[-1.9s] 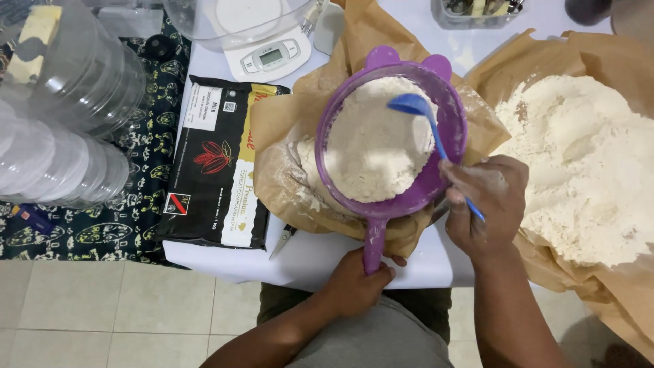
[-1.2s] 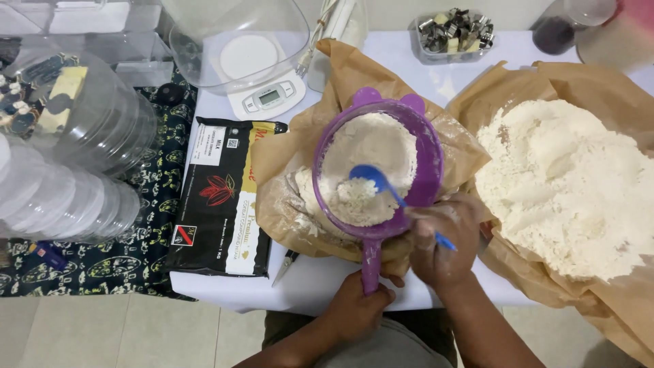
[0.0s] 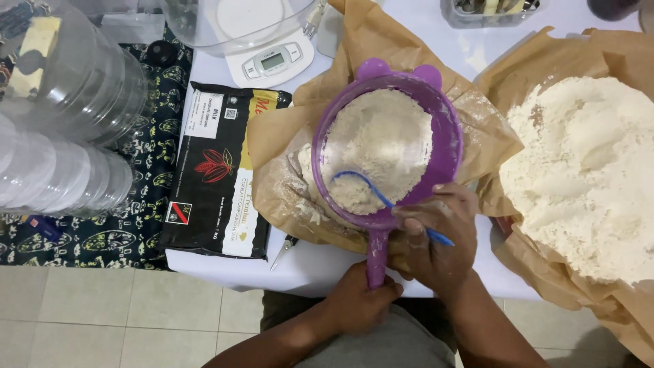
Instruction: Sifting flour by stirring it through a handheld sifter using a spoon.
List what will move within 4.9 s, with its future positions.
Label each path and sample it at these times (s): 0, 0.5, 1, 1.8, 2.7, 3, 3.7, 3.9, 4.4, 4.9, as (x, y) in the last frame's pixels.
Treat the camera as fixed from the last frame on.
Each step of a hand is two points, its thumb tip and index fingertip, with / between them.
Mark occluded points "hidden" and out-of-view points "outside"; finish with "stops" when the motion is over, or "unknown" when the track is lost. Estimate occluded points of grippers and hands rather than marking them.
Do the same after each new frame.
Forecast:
blue plastic spoon: (386, 202) (377, 179) (429, 176) (447, 200) (437, 197) (434, 197) (441, 216) (432, 209) (445, 170) (430, 219)
left hand: (398, 288)/(381, 304) (400, 286)/(409, 284) (402, 287)/(409, 287) (402, 285)/(409, 285) (406, 284)/(413, 283) stops
right hand: (411, 223)/(401, 220) (395, 209)/(385, 195) (452, 206)/(438, 192) (465, 219)/(452, 213) (456, 210)/(440, 207) (439, 217)/(435, 207) (458, 240)/(449, 229) (443, 229)/(437, 226) (463, 182)/(455, 179) (448, 241)/(435, 235)

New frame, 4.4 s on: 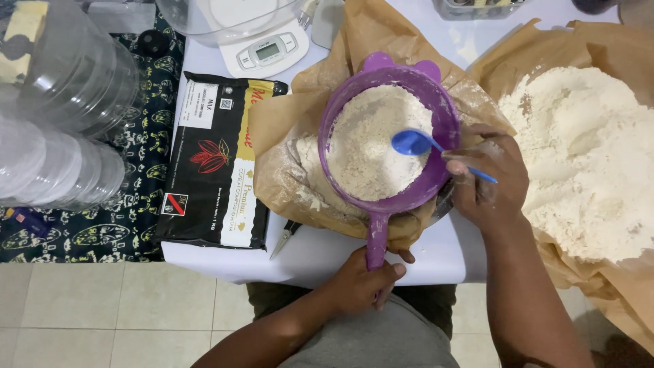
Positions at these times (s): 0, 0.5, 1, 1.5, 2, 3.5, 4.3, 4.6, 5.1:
blue plastic spoon: (440, 151) (427, 199) (429, 178) (423, 195) (416, 198) (406, 197) (391, 179) (404, 151) (361, 173)
right hand: (458, 162)/(449, 161) (445, 218)/(432, 214) (442, 198)/(432, 187) (434, 213)/(422, 216) (413, 221)/(415, 210) (404, 217)/(404, 204) (401, 194)/(395, 191) (427, 164)/(410, 162) (362, 177)/(362, 175)

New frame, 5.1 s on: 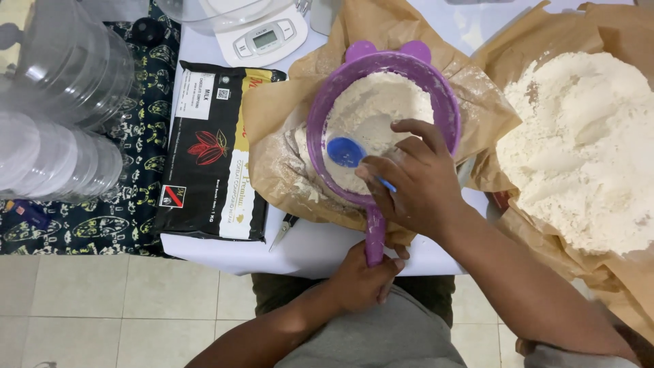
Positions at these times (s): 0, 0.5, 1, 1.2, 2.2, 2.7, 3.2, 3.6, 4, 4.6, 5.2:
blue plastic spoon: (362, 165) (407, 105) (361, 131) (388, 103) (416, 146) (416, 146) (416, 146) (412, 151) (402, 150) (416, 142) (424, 141)
right hand: (363, 168)/(363, 166) (419, 93)/(421, 98) (366, 118)/(367, 119) (393, 84)/(402, 110) unknown

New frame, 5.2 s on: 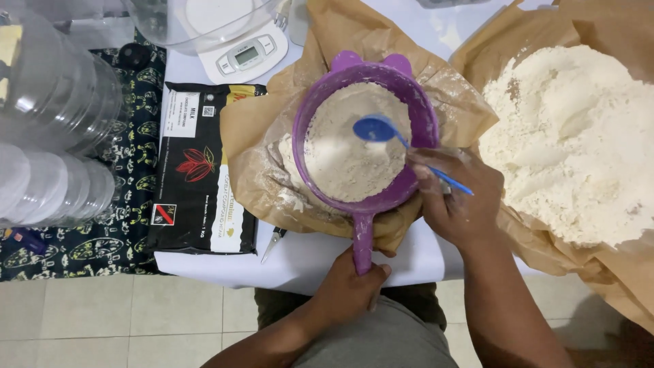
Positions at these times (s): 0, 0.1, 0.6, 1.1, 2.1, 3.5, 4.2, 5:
blue plastic spoon: (407, 146) (399, 162) (413, 142) (398, 171) (395, 149) (423, 149) (397, 167) (367, 135)
left hand: (386, 267)/(391, 258) (387, 267)/(391, 258) (385, 266)/(383, 266) (387, 266)/(367, 294) (383, 266)/(375, 273) (385, 263)/(381, 269) (385, 263)/(364, 292) (385, 263)/(363, 284)
right hand: (421, 167)/(408, 158) (417, 173)/(404, 169) (425, 154)/(414, 149) (412, 179)/(400, 172) (402, 158)/(392, 156) (437, 151)/(425, 149) (408, 166)/(400, 166) (381, 129)/(371, 144)

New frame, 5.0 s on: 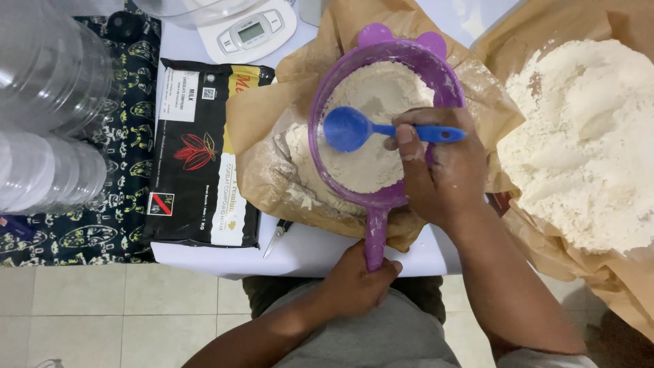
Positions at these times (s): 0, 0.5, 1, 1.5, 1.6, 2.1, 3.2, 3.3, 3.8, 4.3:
blue plastic spoon: (385, 130) (386, 146) (380, 163) (388, 135) (391, 138) (367, 148) (367, 105) (385, 91) (469, 115) (454, 178)
left hand: (397, 266)/(375, 288) (396, 266)/(376, 286) (394, 264)/(391, 276) (394, 263)/(379, 276) (394, 263)/(378, 272) (392, 260)/(382, 266) stops
right hand: (411, 130)/(394, 143) (400, 158)/(391, 155) (393, 173)/(384, 174) (394, 137)/(395, 138) (401, 140)/(403, 155) (375, 151)/(373, 150) (374, 99)/(384, 118) (392, 83)/(396, 100) (522, 106)/(519, 115) (500, 198)/(479, 179)

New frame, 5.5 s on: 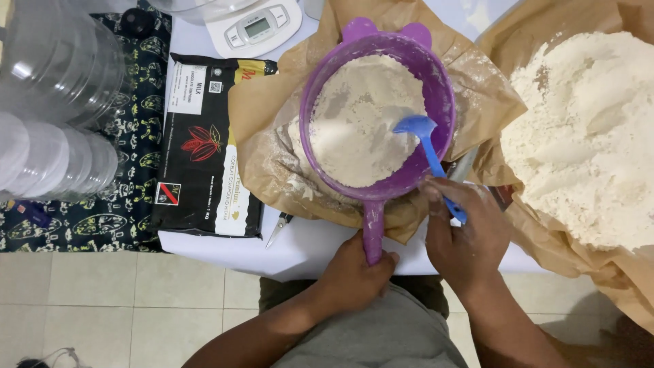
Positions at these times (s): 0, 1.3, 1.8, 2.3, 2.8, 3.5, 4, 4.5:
purple plastic sifter with handle: (377, 120) (386, 117) (392, 117) (393, 116) (387, 115) (396, 115) stops
blue plastic spoon: (434, 164) (384, 100) (375, 150) (427, 158) (461, 112) (384, 114) (427, 154) (404, 154)
left hand: (393, 256)/(385, 256) (389, 256)/(371, 264) (389, 256)/(377, 260) (391, 254)/(380, 258) (392, 254)/(381, 255) (391, 255)/(382, 254) (392, 254)/(381, 257) (393, 254)/(376, 260)
right hand: (436, 190)/(430, 186) (410, 115)/(398, 90) (401, 158)/(380, 148) (451, 160)/(431, 161) (475, 125)/(463, 122) (403, 138)/(389, 107) (450, 178)/(431, 155) (427, 178)/(409, 153)

